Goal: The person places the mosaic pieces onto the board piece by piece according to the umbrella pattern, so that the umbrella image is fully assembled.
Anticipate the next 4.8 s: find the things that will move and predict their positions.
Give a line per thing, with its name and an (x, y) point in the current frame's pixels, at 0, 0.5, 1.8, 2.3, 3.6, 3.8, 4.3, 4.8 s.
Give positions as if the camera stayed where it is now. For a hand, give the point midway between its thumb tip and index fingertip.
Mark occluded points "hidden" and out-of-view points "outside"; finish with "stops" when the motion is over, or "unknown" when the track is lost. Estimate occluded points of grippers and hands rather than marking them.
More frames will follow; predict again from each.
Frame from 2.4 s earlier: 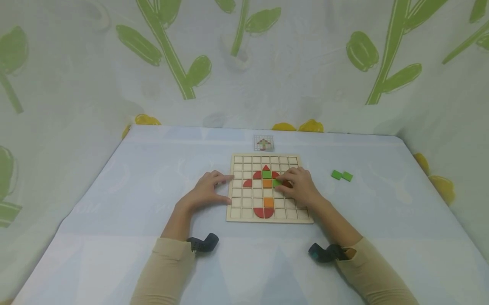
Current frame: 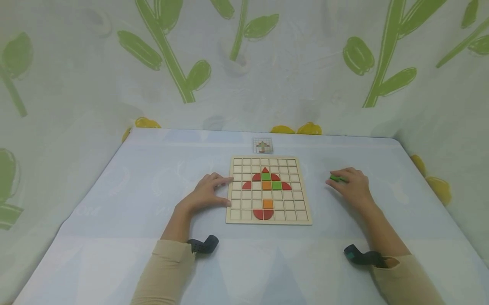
green square tile: (345, 180) (346, 179) (335, 177) (331, 179) (303, 179) (300, 180) (292, 180) (280, 184)
right hand: (329, 178) (343, 178) (340, 182) (333, 183) (305, 183) (301, 183) (291, 184) (281, 187)

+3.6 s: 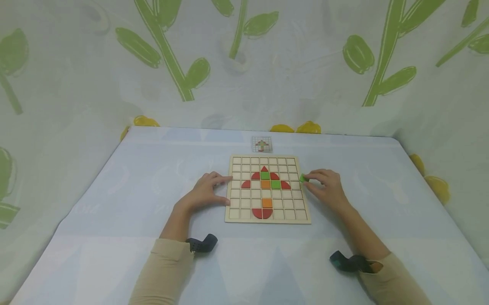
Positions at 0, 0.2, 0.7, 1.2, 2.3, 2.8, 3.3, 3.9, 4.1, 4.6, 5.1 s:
green square tile: (303, 178) (299, 179) (291, 179) (279, 183) (266, 193) stops
right hand: (304, 182) (300, 182) (290, 183) (280, 186) (265, 196) (265, 195) (274, 187) (284, 182) (290, 179) (307, 174) (321, 172)

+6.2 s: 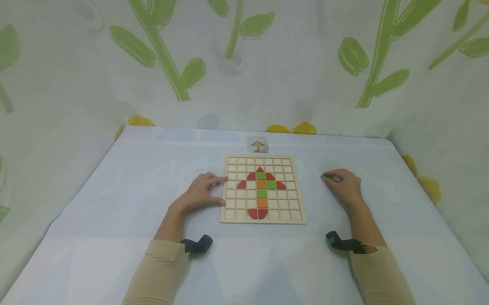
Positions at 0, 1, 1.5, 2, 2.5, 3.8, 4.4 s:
green square tile: (329, 176) (313, 175) (302, 176) (290, 179) (278, 180) (253, 183) (252, 184)
right hand: (324, 177) (312, 177) (300, 179) (287, 183) (276, 184) (250, 186) (248, 187)

